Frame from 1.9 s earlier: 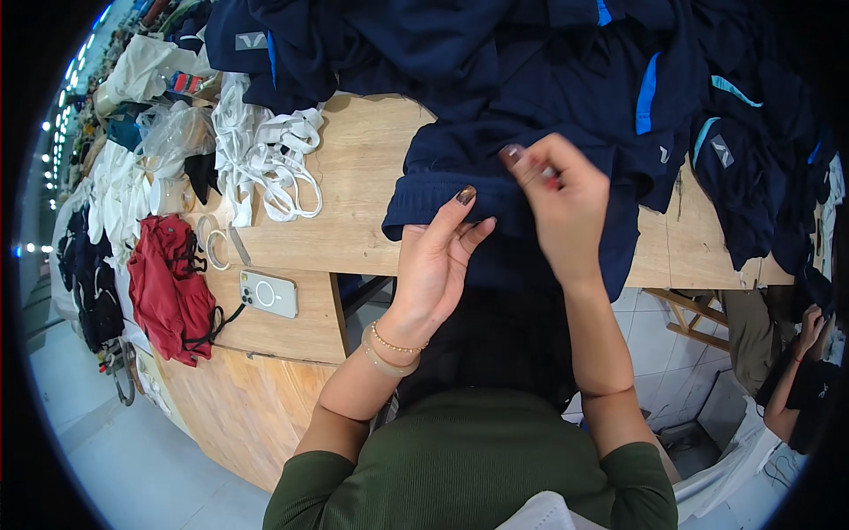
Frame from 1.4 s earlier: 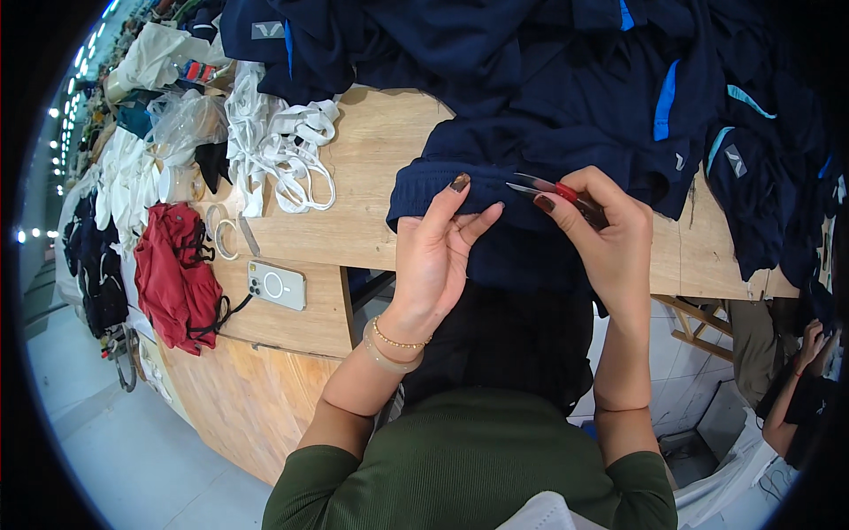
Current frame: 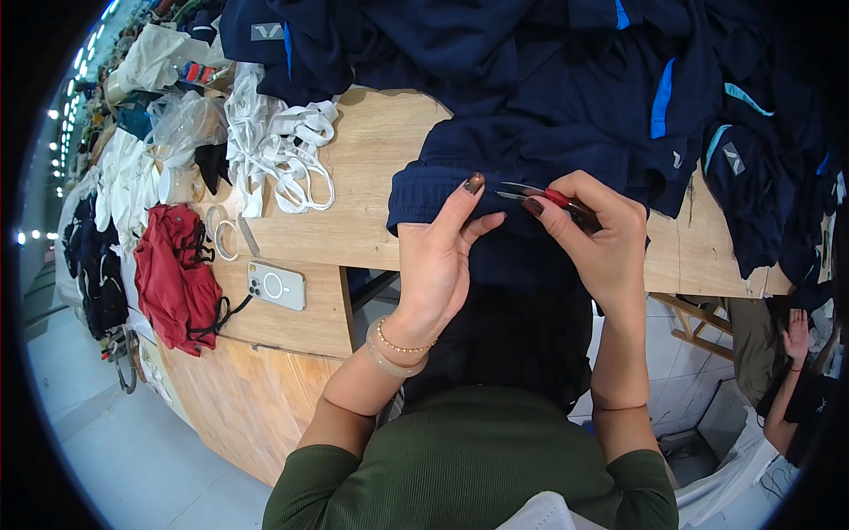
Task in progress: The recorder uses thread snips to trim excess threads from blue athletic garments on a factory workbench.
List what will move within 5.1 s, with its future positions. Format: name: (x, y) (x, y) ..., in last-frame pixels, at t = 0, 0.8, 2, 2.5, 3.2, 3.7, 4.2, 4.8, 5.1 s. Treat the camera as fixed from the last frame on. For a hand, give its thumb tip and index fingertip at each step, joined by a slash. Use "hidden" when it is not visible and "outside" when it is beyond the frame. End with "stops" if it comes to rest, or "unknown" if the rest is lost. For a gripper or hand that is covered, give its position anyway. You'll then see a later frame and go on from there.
red-handled thread snips: (552, 199) (557, 199) (556, 200) (554, 199) (552, 200) (552, 201) (564, 191) (570, 159) (577, 164)
right hand: (534, 204)/(547, 200) (541, 203)/(557, 204) (541, 204)/(553, 206) (538, 205)/(551, 207) (536, 205)/(551, 207) (533, 205)/(548, 206) (553, 193)/(554, 192) (517, 160)/(517, 160) (584, 154)/(575, 154)

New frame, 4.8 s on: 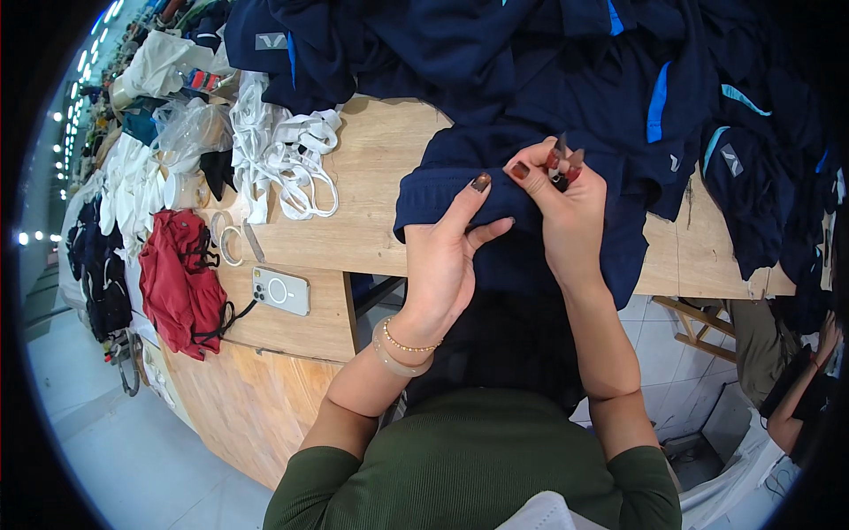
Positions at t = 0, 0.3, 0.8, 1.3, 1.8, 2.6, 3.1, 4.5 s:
red-handled thread snips: (564, 164) (571, 169) (563, 198) (548, 188) (547, 185) (564, 194) (585, 208) (575, 170)
right hand: (512, 167)/(512, 167) (578, 159)/(569, 159) (550, 212)/(572, 190) (537, 200)/(564, 181) (533, 199)/(562, 179) (521, 192)/(528, 153) (543, 209)/(538, 179) (549, 188)/(570, 157)

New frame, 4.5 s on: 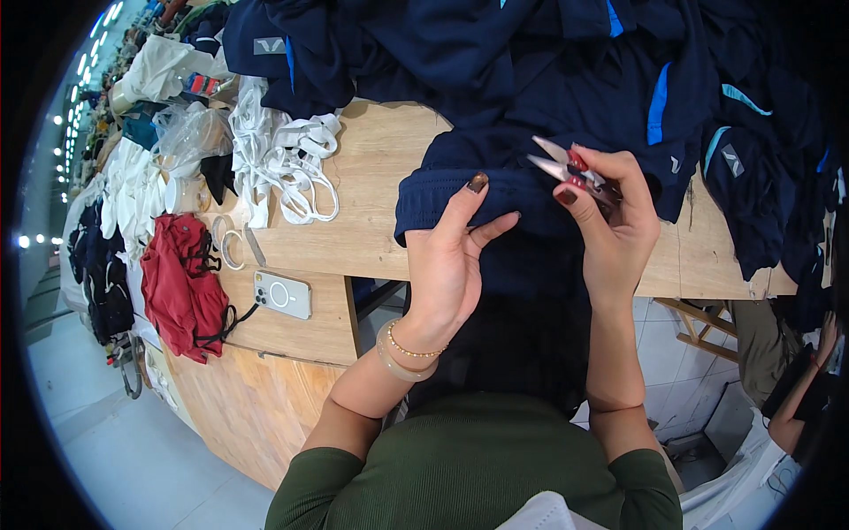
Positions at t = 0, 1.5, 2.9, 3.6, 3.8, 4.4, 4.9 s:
red-handled thread snips: (576, 175) (524, 226) (568, 179) (525, 195) (591, 150) (612, 148) (559, 196)
right hand: (550, 192)/(571, 162) (521, 195)/(510, 182) (531, 179)/(541, 174) (523, 178)/(535, 171) (541, 149)/(557, 150) (579, 137)/(580, 150) (547, 209)/(576, 192)

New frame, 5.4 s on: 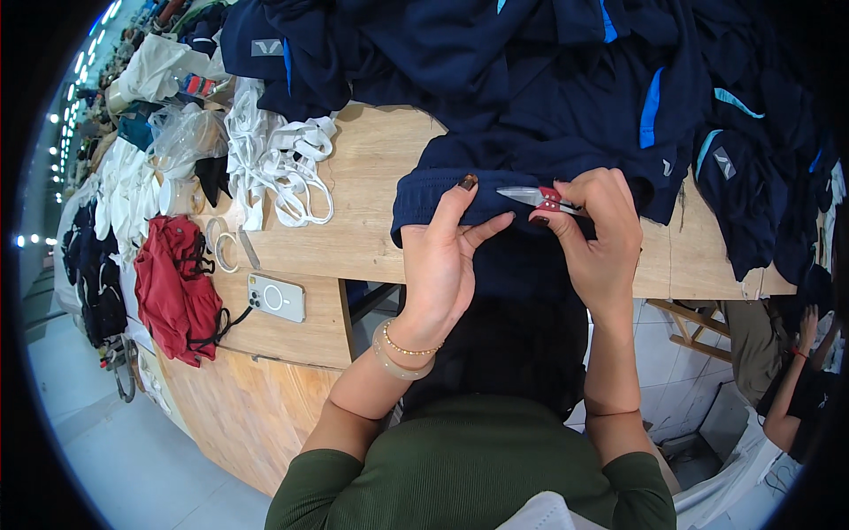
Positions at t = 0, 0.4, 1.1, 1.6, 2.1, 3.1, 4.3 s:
red-handled thread snips: (547, 200) (547, 191) (569, 130) (629, 133) (648, 116) (593, 227) (586, 199)
left hand: (461, 184)/(478, 181) (464, 184)/(474, 174) (449, 175)/(493, 175) (423, 169)/(488, 167) (429, 178)/(484, 171) (484, 207)/(502, 205) (482, 195)/(493, 196)
right hand: (536, 210)/(563, 196) (537, 202)/(566, 188) (555, 137)/(555, 128) (581, 111)/(541, 123) (612, 98)/(590, 95) (543, 211)/(544, 185) (576, 202)/(589, 191)

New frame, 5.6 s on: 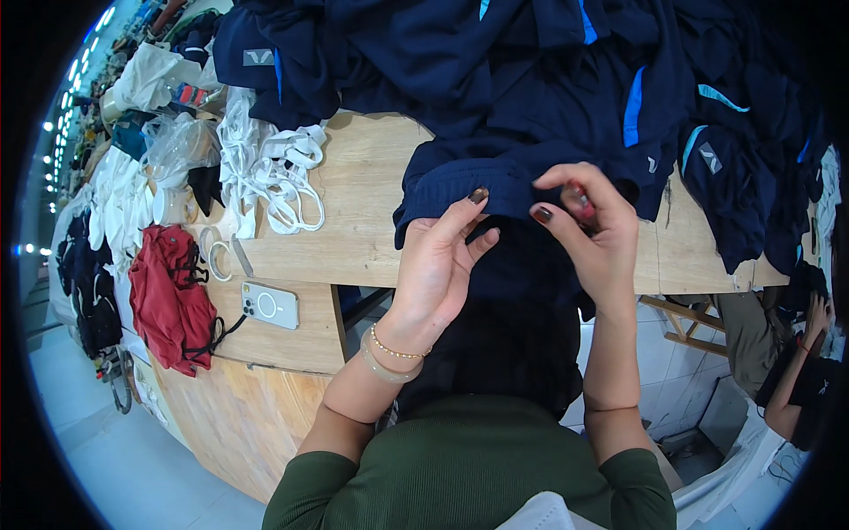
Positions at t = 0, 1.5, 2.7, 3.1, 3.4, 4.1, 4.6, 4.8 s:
red-handled thread snips: (581, 205) (596, 224) (570, 212) (592, 180) (589, 192) (571, 181) (566, 182) (572, 190)
left hand: (473, 197)/(485, 202) (450, 199)/(466, 189) (448, 184)/(462, 183) (468, 243)/(451, 212) (528, 252)/(521, 185) (507, 231)/(500, 195) (497, 211)/(494, 180) (494, 208)/(491, 178)
right hand: (539, 209)/(546, 182) (545, 203)/(565, 210) (523, 200)/(528, 177) (542, 168)/(532, 176) (541, 191)/(533, 196) (526, 187)/(517, 203) (556, 200)/(563, 166) (567, 203)/(576, 176)

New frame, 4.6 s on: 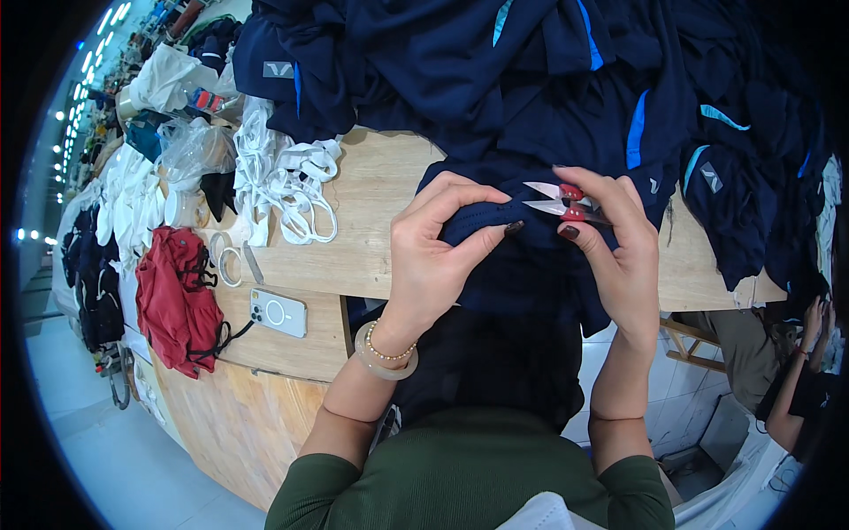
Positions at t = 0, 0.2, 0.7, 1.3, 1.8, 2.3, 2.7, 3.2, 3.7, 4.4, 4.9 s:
red-handled thread snips: (570, 203) (576, 210) (560, 213) (568, 211) (556, 216) (561, 218) (562, 219) (568, 214) (563, 216) (568, 216) (518, 213)
right hand: (561, 219)/(568, 187) (571, 222)/(581, 197) (561, 225)/(573, 199) (564, 224)/(574, 201) (555, 230)/(563, 202) (558, 231)/(566, 200) (565, 229)/(567, 203) (566, 229)/(572, 197) (564, 228)/(569, 201) (570, 226)/(578, 202) (526, 210)/(521, 193)

